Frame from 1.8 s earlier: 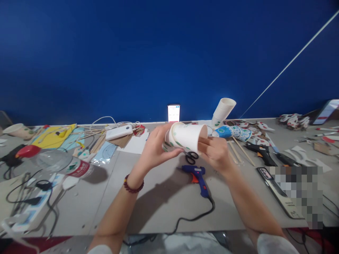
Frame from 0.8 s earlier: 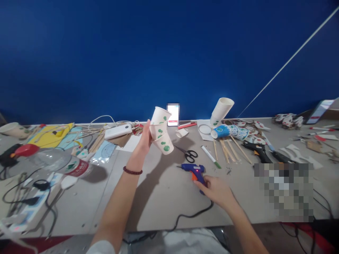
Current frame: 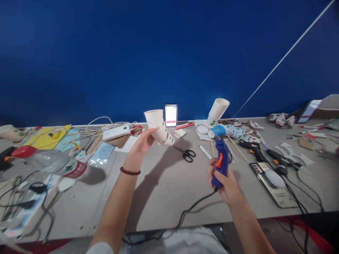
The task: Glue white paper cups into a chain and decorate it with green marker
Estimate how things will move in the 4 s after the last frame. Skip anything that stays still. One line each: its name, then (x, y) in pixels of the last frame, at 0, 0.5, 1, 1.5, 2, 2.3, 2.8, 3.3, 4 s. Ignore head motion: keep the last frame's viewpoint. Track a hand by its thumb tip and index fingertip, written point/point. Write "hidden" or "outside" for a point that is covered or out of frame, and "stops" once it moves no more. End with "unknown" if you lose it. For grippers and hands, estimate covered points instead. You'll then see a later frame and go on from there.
chain of white paper cups with green spots: (158, 129) (157, 129) (148, 123) (151, 125) (155, 126) (159, 127) (164, 129) stops
blue hot glue gun: (222, 159) (218, 138) (203, 135) (196, 145) (193, 146) stops
left hand: (158, 128)/(161, 122) (154, 124)/(159, 119) (150, 130)/(145, 114) (157, 136)/(149, 115) (161, 138)/(154, 115) (163, 140)/(156, 117) (167, 142)/(162, 119) stops
right hand: (214, 170)/(212, 165) (217, 143)/(211, 147) (194, 143)/(194, 145) (186, 150)/(192, 155) (186, 153)/(194, 160) (186, 153)/(194, 160) (188, 154)/(196, 159) (188, 155)/(195, 161) (187, 156)/(196, 161)

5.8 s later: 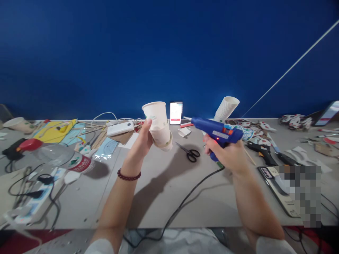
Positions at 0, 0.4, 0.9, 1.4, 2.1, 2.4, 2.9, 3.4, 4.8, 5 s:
chain of white paper cups with green spots: (158, 126) (145, 120) (148, 121) (158, 127) (167, 134) (173, 143) (175, 146) (191, 134) (193, 140) (193, 140)
blue hot glue gun: (218, 134) (195, 139) (180, 156) (175, 159) (181, 165) stops
left hand: (151, 120)/(165, 115) (144, 119)/(151, 113) (139, 116)/(148, 111) (147, 116)/(159, 114) (162, 124)/(167, 122) (170, 135)/(178, 133) (173, 138)/(182, 133) (180, 144)/(177, 120) (192, 151)/(184, 124) (193, 149)/(183, 125)
right hand: (202, 137)/(205, 142) (189, 142)/(196, 147) (175, 164)/(180, 163) (172, 163)/(183, 166) (191, 139)/(194, 141) (196, 155)/(192, 125) (194, 153)/(189, 128) (196, 150)/(206, 122) (188, 158)/(205, 127) (188, 159)/(205, 126)

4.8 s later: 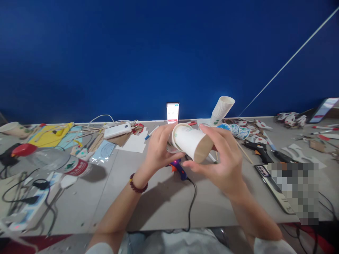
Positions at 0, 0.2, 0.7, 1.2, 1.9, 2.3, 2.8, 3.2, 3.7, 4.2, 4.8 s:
chain of white paper cups with green spots: (188, 141) (188, 141) (189, 141) (188, 141) (181, 134) (177, 133) (178, 134) (176, 137) (178, 136) (180, 136) (181, 140)
left hand: (188, 152)/(179, 126) (189, 150)/(178, 127) (191, 153)/(179, 128) (192, 153)/(180, 129) (179, 143)/(173, 125) (178, 142)/(169, 125) (180, 144)/(172, 129) (184, 144)/(175, 134) (185, 146)/(175, 131) (184, 146)/(176, 129) (179, 147)/(174, 121)
right hand: (184, 159)/(199, 128) (183, 160)/(199, 127) (185, 158)/(199, 127) (186, 155)/(199, 126) (191, 142)/(195, 119) (186, 143)/(184, 134) (187, 142)/(185, 138) (189, 142)/(186, 138) (188, 143)/(185, 142) (188, 144)/(187, 146) (189, 146)/(196, 127)

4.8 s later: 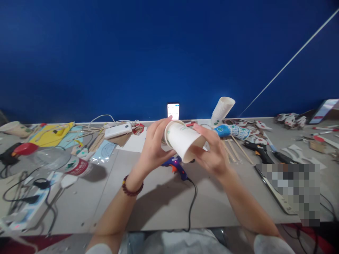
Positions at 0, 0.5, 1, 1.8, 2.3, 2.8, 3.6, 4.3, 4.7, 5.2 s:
chain of white paper cups with green spots: (181, 140) (180, 142) (178, 134) (174, 137) (173, 135) (154, 122) (151, 123) (170, 128) (175, 130) (178, 142)
blue hot glue gun: (176, 166) (176, 166) (176, 166) (176, 166) (176, 166) (176, 165) (161, 166) (149, 172) (145, 163) (145, 163)
left hand: (180, 146)/(174, 120) (180, 148)/(175, 126) (171, 138)/(173, 123) (170, 132)/(171, 125) (169, 133)/(168, 123) (149, 123)/(147, 114) (144, 124)/(142, 113) (162, 124)/(164, 120) (169, 129)/(168, 123) (175, 138)/(173, 129)
right hand: (189, 146)/(196, 126) (190, 148)/(192, 131) (192, 140)/(188, 136) (185, 137)/(188, 118) (186, 135)/(188, 122) (186, 168)/(189, 163) (171, 185)/(169, 171) (148, 193)/(152, 174) (177, 170)/(179, 169) (213, 160)/(210, 157)

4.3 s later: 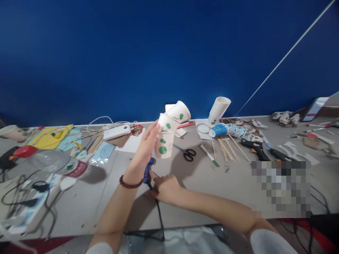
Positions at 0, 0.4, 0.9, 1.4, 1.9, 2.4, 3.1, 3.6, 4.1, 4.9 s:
chain of white paper cups with green spots: (169, 128) (173, 129) (177, 142) (179, 150) (180, 149) (178, 151) (178, 151) (177, 150) stops
blue hot glue gun: (149, 171) (146, 162) stops
white marker with green tip: (207, 153) (207, 153) (207, 153) (215, 146) (224, 161) (214, 204) (219, 166) (193, 157) stops
green marker cap: (216, 163) (216, 163) (214, 162) (216, 160) (204, 164) (186, 204) (177, 188) (164, 158) (175, 165) (175, 166)
left hand: (160, 124)/(163, 121) (167, 129)/(167, 123) (174, 138)/(172, 129) (179, 148)/(175, 138) (185, 152)/(182, 143) (190, 215)/(179, 208) (174, 186)/(179, 182) (165, 160)/(165, 162) (173, 168)/(175, 165) (174, 169)/(177, 165)
right hand: (148, 192)/(152, 174) (177, 169)/(178, 168) (212, 159)/(209, 156) (215, 153)/(215, 151) (208, 161)/(214, 161) (192, 200)/(194, 198) (204, 159)/(204, 165) (184, 160)/(186, 148) (189, 161)/(190, 146) (185, 163)/(186, 164)

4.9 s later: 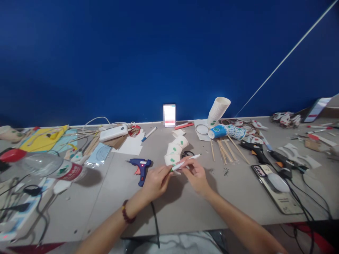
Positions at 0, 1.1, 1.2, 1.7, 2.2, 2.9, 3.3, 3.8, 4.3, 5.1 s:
chain of white paper cups with green spots: (174, 150) (175, 149) (175, 148) (165, 151) (167, 153) stops
white marker with green tip: (187, 161) (188, 170) (192, 171) (199, 166) (188, 176) (188, 178) (188, 178) stops
green marker cap: (172, 170) (182, 183) (190, 189) (217, 186) (209, 189) (208, 192) stops
left hand: (170, 173)/(174, 168) (170, 160)/(164, 150) (171, 160)/(166, 151) (166, 159)/(166, 152) (163, 157)/(170, 155) (163, 157)/(169, 153) stops
right hand: (182, 167)/(183, 167) (183, 166)/(185, 164) (182, 167)/(187, 165) (193, 160)/(186, 153) (180, 173)/(180, 170) (179, 174)/(179, 171) (179, 175)/(179, 172) (178, 176)/(177, 174) stops

